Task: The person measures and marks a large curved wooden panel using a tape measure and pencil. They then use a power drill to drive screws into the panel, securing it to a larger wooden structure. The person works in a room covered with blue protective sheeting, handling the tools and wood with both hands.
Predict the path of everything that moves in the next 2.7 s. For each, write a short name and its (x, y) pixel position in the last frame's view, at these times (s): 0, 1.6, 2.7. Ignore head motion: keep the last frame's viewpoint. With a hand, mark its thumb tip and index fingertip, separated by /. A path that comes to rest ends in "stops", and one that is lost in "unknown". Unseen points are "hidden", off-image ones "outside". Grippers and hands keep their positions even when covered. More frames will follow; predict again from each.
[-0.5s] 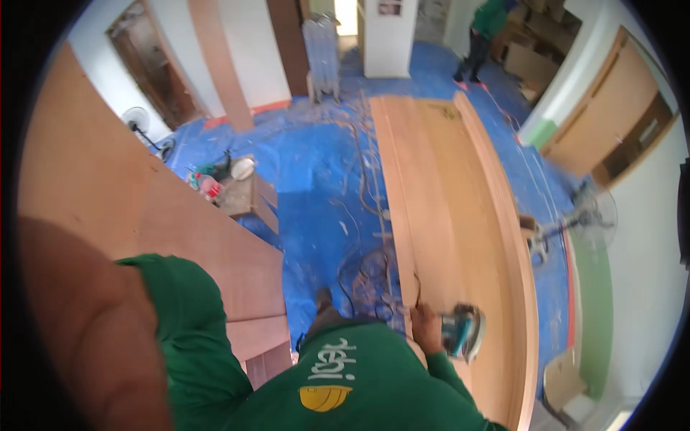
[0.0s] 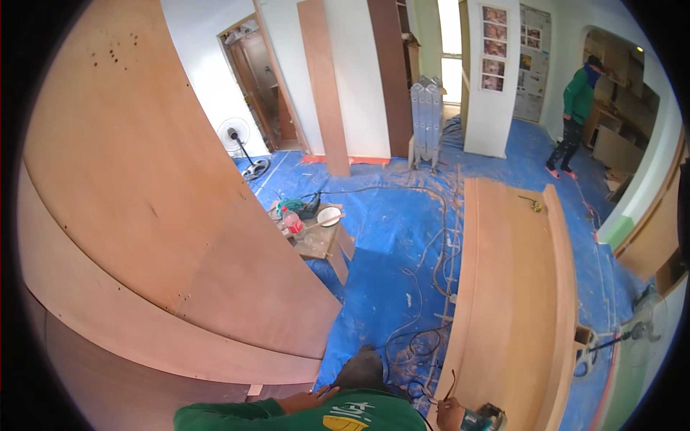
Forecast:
dark-framed glasses: (447, 392) (449, 221) hidden
left hand: (328, 406)/(343, 386) (342, 278)/(346, 283) (362, 189)/(357, 193)
right hand: (438, 403)/(442, 404) (449, 221)/(454, 224) (428, 182)/(432, 184)

